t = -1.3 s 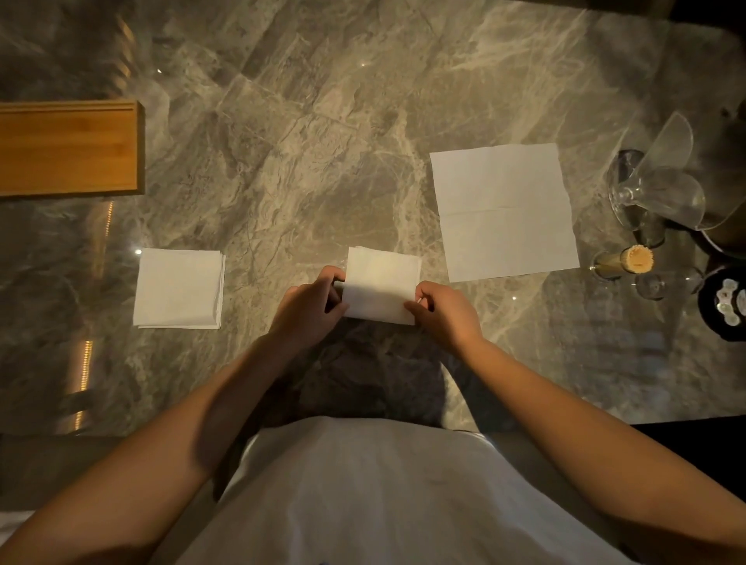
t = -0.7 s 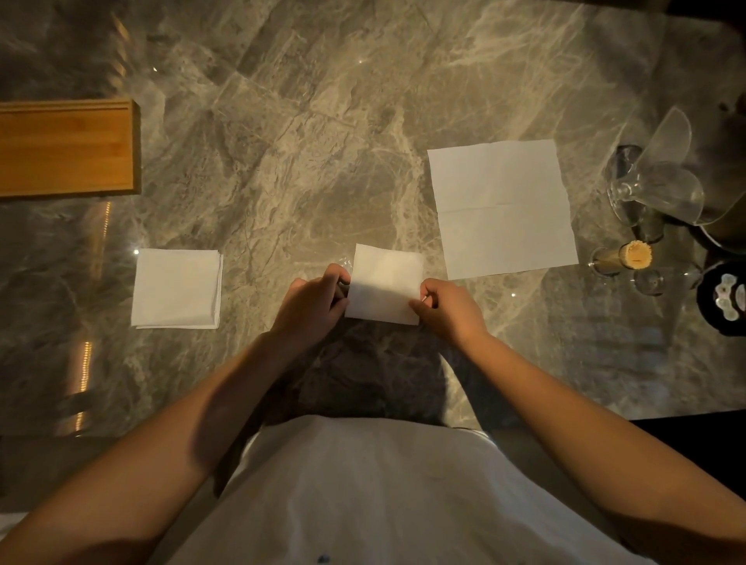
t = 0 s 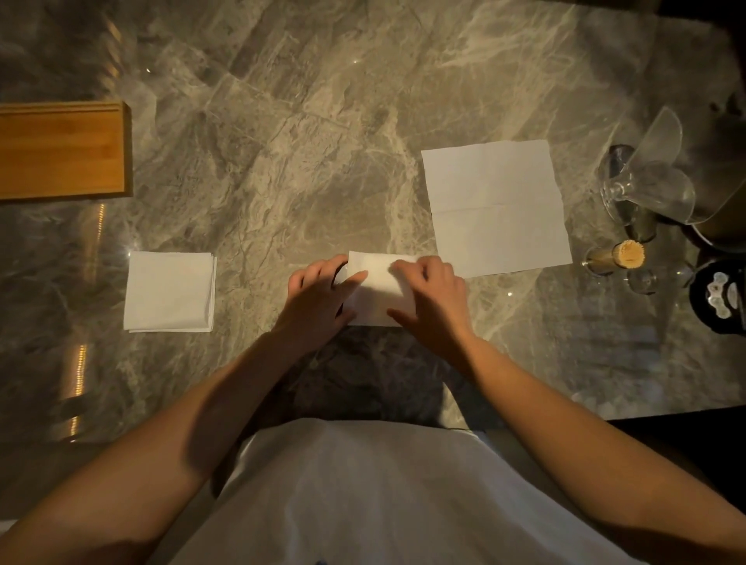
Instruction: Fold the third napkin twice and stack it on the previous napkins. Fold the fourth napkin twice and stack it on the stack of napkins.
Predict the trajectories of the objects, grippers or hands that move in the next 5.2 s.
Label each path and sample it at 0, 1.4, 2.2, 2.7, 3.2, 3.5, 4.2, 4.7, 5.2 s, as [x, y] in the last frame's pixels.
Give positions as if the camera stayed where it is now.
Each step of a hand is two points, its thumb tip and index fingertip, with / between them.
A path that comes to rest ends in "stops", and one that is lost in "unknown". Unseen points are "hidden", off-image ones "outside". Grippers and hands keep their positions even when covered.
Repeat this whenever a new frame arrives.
white paper napkin: [381, 289] [379, 291] [378, 292] [257, 288] [182, 288] [176, 290] [174, 292] [166, 292] [166, 292]
left hand: [351, 311]/[361, 272] [343, 292]/[326, 276] [359, 288]/[358, 278] [223, 281]/[233, 275] [137, 286]/[141, 281] [134, 286]/[135, 278] [133, 288]/[129, 268] [254, 260]/[261, 233] [442, 293]/[461, 252]
right hand: [391, 311]/[399, 267] [416, 293]/[429, 282] [415, 302]/[418, 297] [283, 293]/[279, 285] [212, 288]/[206, 285] [211, 291]/[209, 288] [209, 288]/[212, 292] [364, 267]/[359, 272] [520, 260]/[524, 250]

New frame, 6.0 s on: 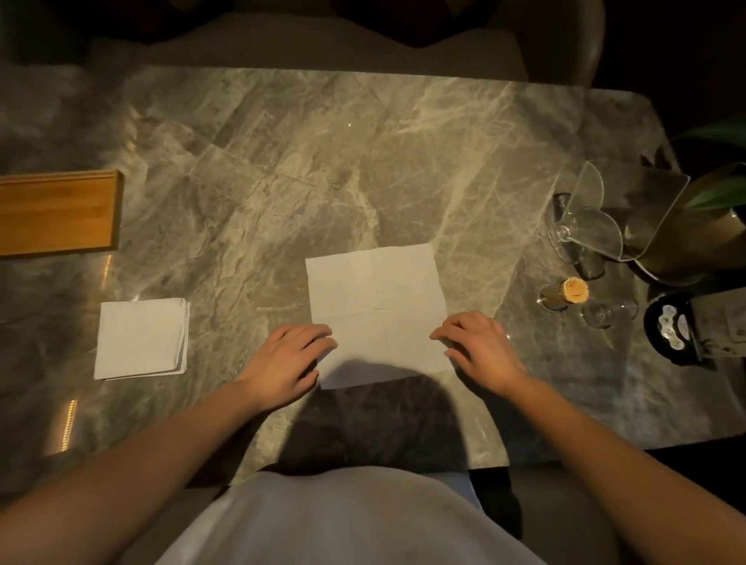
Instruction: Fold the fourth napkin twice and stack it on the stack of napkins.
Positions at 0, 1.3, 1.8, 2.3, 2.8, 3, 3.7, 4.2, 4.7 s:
white paper napkin: [378, 315] [375, 309] [380, 310] [380, 316] [378, 318] [378, 317] [376, 318] [374, 326] [370, 328]
left hand: [314, 371]/[330, 348] [323, 341]/[331, 335] [318, 327]/[313, 332] [316, 329]/[310, 323] [313, 333]/[304, 303] [340, 346]/[340, 308] [324, 351]/[333, 326] [348, 352]/[356, 317] [338, 361]/[351, 347]
right hand: [448, 351]/[434, 335] [434, 337]/[428, 325] [437, 327]/[442, 333] [437, 337]/[447, 342] [438, 331]/[452, 305] [419, 333]/[419, 301] [428, 351]/[433, 321] [405, 372]/[406, 345] [395, 395]/[397, 375]

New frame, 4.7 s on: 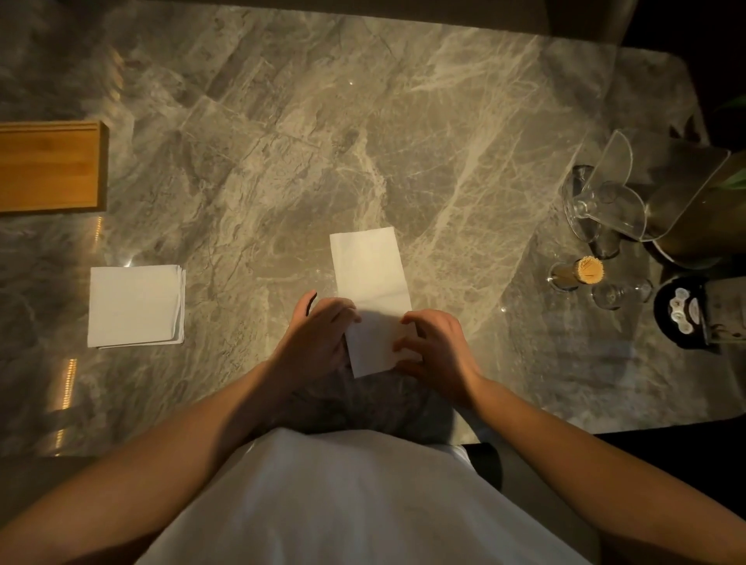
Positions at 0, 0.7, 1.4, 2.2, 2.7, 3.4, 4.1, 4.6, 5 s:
white paper napkin: [374, 302] [374, 296] [377, 285] [376, 282] [375, 285] [376, 286] [375, 289] [255, 278] [149, 300]
left hand: [341, 335]/[354, 320] [330, 317]/[343, 311] [339, 298]/[331, 304] [339, 299]/[335, 259] [343, 308]/[349, 259] [354, 291]/[335, 281] [351, 289]/[350, 286] [228, 283]/[235, 273] [110, 299]/[111, 312]
right hand: [398, 370]/[400, 350] [424, 326]/[413, 304] [401, 316]/[407, 316] [406, 310]/[421, 295] [392, 318]/[398, 267] [398, 323]/[402, 280] [391, 323]/[397, 281] [280, 288]/[293, 273] [174, 302]/[187, 288]

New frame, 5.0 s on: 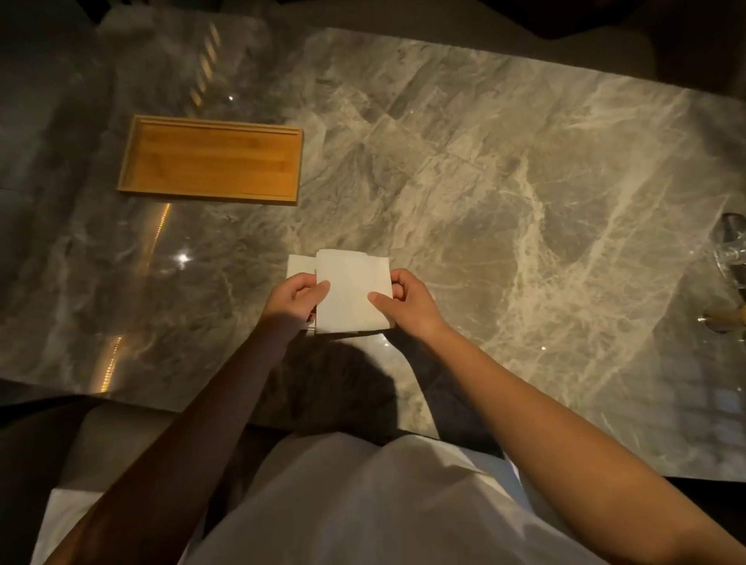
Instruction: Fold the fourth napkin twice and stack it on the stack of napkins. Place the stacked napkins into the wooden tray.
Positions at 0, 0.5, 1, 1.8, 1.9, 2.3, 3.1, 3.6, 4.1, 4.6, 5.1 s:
white paper napkin: [353, 291] [322, 294] [325, 294] [329, 293] [330, 294] [330, 293] [283, 207] [261, 157] stops
stack of folded white napkins: [303, 270] [303, 270] [326, 296] [329, 295] [330, 296] [330, 295] [285, 212] [264, 162] stops
left hand: [326, 286]/[327, 298] [289, 288]/[288, 287] [289, 291]/[288, 288] [305, 290]/[301, 284] [307, 290]/[299, 282] [301, 286]/[302, 284] [250, 203]/[256, 199] [229, 149]/[233, 150] [233, 152]/[231, 152] [232, 146]/[222, 137] [239, 150]/[217, 134]
right hand: [371, 296]/[380, 285] [346, 296]/[354, 293] [354, 300]/[363, 291] [354, 298]/[366, 284] [354, 298]/[366, 284] [357, 298]/[369, 283] [307, 209]/[303, 217] [291, 168]/[291, 166] [290, 165]/[296, 153] stops

